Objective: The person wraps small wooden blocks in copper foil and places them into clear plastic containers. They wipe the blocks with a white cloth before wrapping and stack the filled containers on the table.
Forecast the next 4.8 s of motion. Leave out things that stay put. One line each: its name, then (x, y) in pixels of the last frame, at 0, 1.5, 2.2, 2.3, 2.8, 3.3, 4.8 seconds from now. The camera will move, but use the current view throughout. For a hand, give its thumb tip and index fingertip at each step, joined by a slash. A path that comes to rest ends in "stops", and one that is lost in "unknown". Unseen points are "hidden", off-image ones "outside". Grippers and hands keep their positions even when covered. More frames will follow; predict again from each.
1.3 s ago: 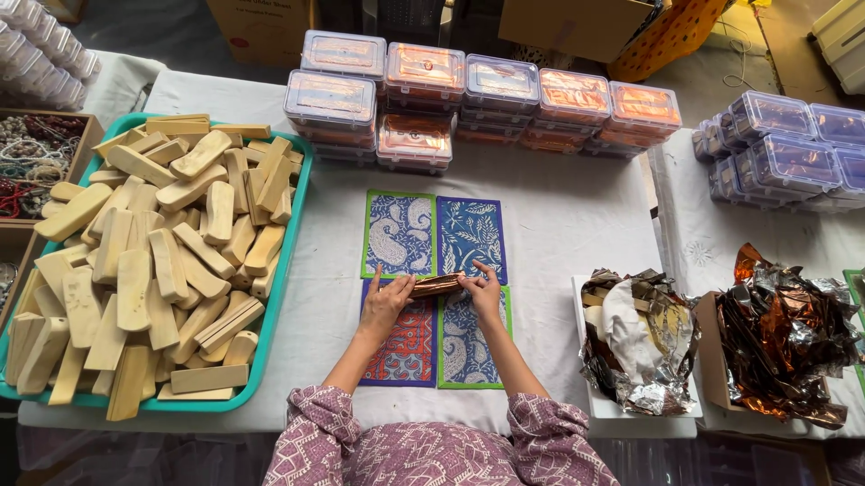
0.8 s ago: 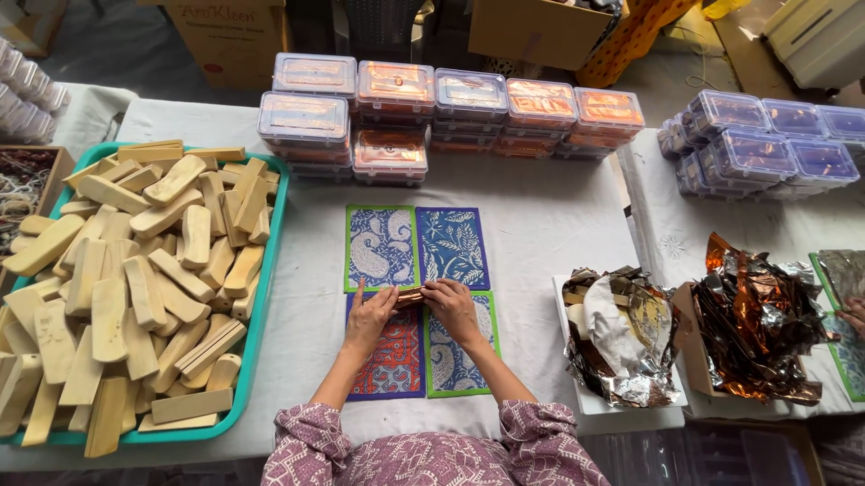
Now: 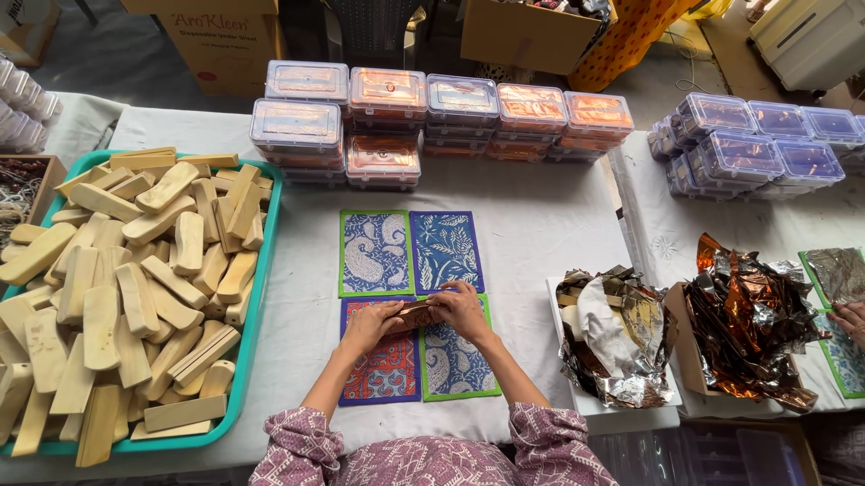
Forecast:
copper foil-wrapped block: (418, 315) (423, 347) (361, 248) (342, 241) (306, 235) (303, 233) (293, 231)
white cloth: (604, 328) (604, 328) (604, 328) (604, 328) (604, 328) hidden (421, 322)
left hand: (401, 321)/(403, 302) (411, 350)/(412, 340) (353, 262)/(347, 259) (339, 253)/(332, 251) (307, 247)/(300, 249) (297, 249)/(293, 255) (403, 330)/(412, 330)
right hand: (432, 309)/(428, 300) (441, 324)/(447, 320) (425, 326)/(433, 304) (424, 325)/(433, 301) (421, 321)/(432, 298) (423, 323)/(435, 299) (420, 361)/(416, 334)

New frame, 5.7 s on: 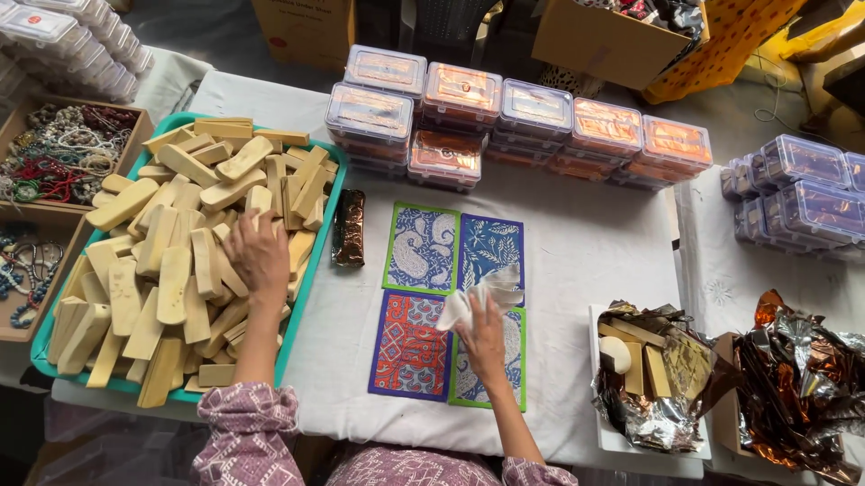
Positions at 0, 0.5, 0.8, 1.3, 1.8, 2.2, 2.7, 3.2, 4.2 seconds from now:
white cloth: (480, 297) (461, 307) (506, 301) (475, 308) (478, 313) (474, 315) (484, 321) (475, 345) (456, 344)
pale rounded wooden block: (258, 208) (343, 242) (446, 295) stops
pale rounded wooden block: (243, 159) (243, 159) (243, 159) (243, 159) (242, 167) (462, 316) (502, 347) (481, 344) (439, 336)
left hand: (283, 229)/(271, 214) (349, 261)/(329, 240) (443, 318)/(437, 294) (313, 205)/(303, 188) (252, 185)/(231, 165) (455, 339)/(448, 317) (506, 378)/(503, 344) (472, 348)/(454, 316) (444, 362)/(436, 318)
right hand: (463, 326)/(477, 297) (460, 335)/(457, 313) (515, 316)/(511, 307) (455, 348)/(455, 319) (477, 335)/(477, 321) (496, 326)/(466, 311) (510, 331)/(506, 314) (490, 345)/(478, 339) (470, 344)/(459, 343)

